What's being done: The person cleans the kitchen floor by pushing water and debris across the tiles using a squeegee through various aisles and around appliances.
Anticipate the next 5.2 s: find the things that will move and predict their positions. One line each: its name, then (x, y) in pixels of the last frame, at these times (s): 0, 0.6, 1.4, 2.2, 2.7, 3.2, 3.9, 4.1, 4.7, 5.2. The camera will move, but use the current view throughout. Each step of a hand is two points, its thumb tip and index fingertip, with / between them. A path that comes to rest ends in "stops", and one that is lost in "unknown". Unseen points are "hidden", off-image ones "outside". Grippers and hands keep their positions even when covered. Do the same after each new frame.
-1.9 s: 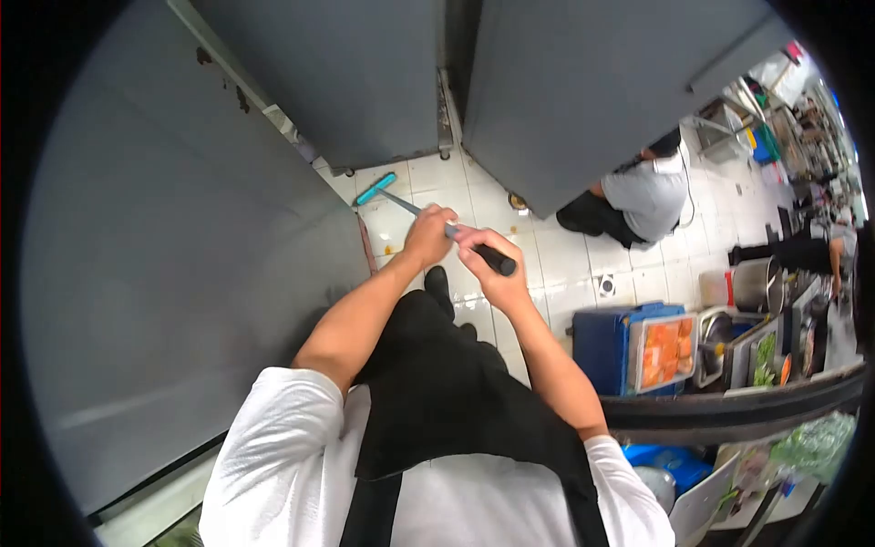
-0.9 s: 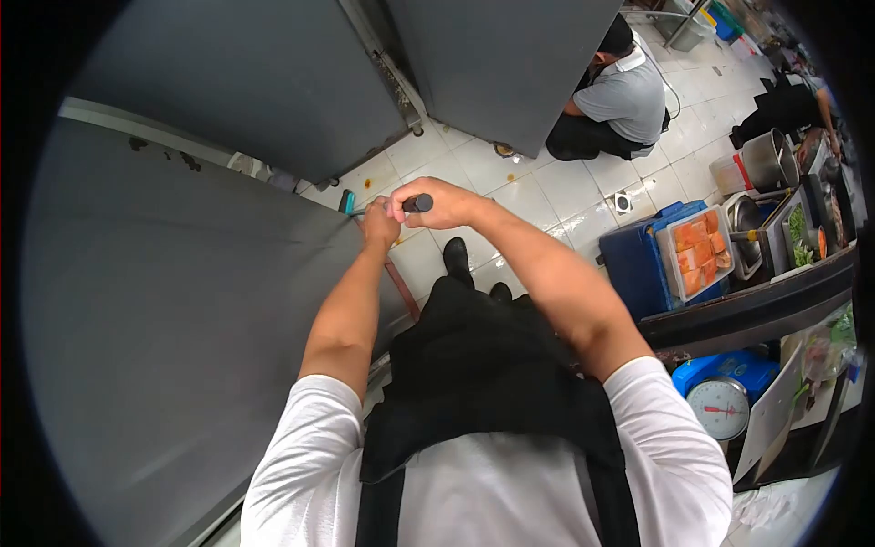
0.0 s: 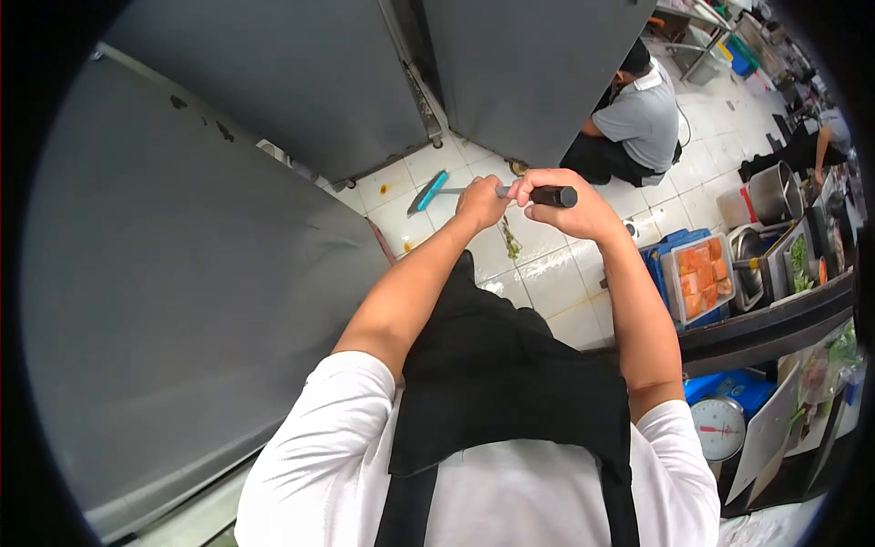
long-handled floor squeegee with teal head: (461, 191) (470, 195) (434, 184) (508, 219) (516, 244) (496, 150) (465, 28) (445, 12) (427, 35) (437, 42)
left hand: (508, 195)/(498, 189) (494, 213)/(497, 208) (468, 219)/(468, 209) (521, 258)/(522, 256) (545, 284)/(547, 280) (551, 179)/(545, 180) (515, 62)/(511, 63) (489, 41)/(486, 43) (456, 66)/(449, 59) (483, 70)/(478, 70)
right hand: (528, 212)/(528, 207) (519, 236)/(527, 236) (491, 228)/(494, 219) (629, 333)/(589, 271) (608, 322)/(590, 299) (602, 201)/(618, 189) (546, 48)/(546, 45) (497, 26)/(502, 25) (439, 52)/(446, 48) (486, 37)/(499, 34)

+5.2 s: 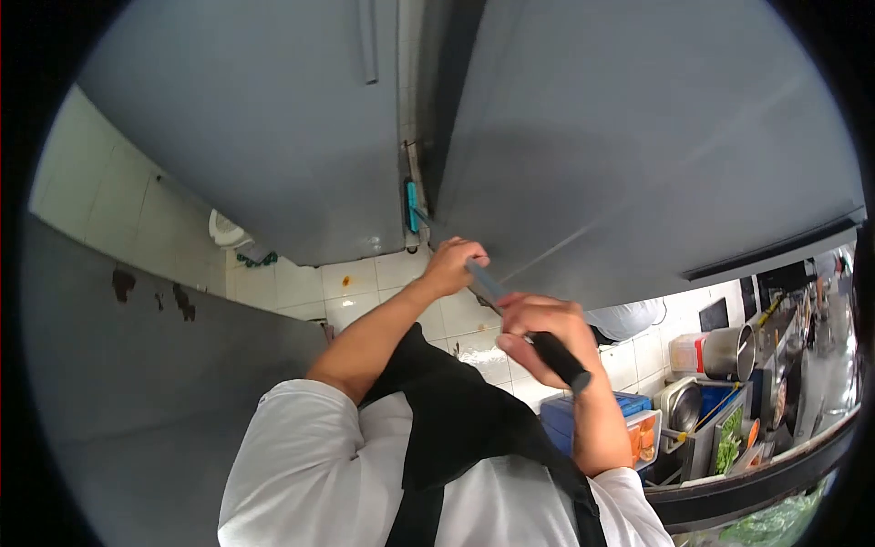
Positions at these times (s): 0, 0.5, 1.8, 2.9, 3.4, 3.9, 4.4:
long-handled floor squeegee with teal head: (444, 239) (478, 278) (458, 276) (429, 197) (465, 278) (496, 305) (468, 278)
left hand: (483, 260)/(478, 256) (536, 282)/(532, 283) (494, 298)/(491, 296) (447, 227)/(437, 222) (489, 310)/(474, 308) (534, 332)/(513, 331) (498, 307)/(485, 307)
right hand: (505, 335)/(522, 337) (620, 416)/(629, 408) (522, 420)/(538, 419) (435, 282)/(443, 274) (510, 415)/(520, 405) (580, 469)/(590, 458) (520, 400)/(531, 403)

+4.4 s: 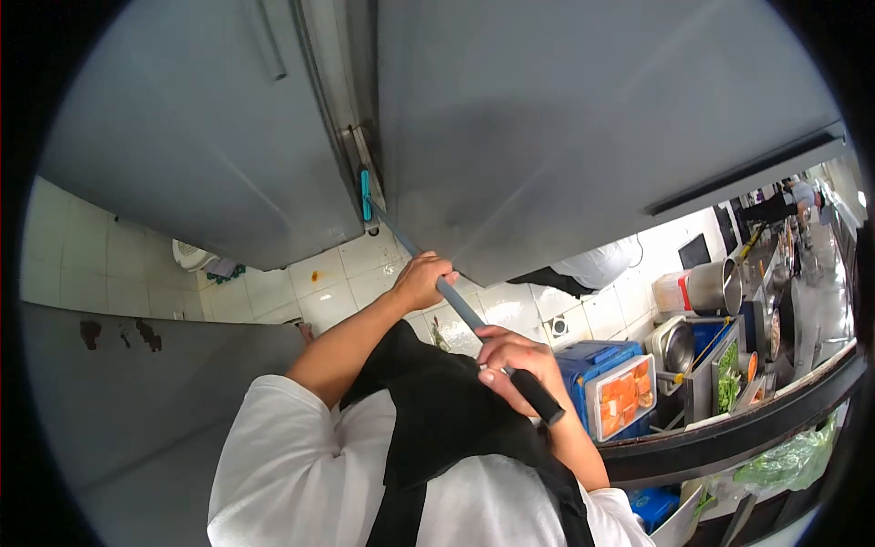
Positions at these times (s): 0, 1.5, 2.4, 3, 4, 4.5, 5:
long-handled floor squeegee with teal head: (414, 250) (422, 316) (373, 378) (478, 407) (477, 450) (556, 423) (528, 437)
left hand: (456, 274)/(443, 277) (451, 322)/(456, 318) (418, 376)/(421, 374) (503, 394)/(506, 390) (482, 427)/(483, 423) (541, 406)/(543, 398) (520, 414)/(524, 406)
right hand: (483, 370)/(496, 371) (495, 371)/(499, 377) (463, 462)/(469, 462) (560, 464)/(566, 464) (556, 486)/(559, 483) (609, 475)/(614, 471) (550, 521)/(549, 511)

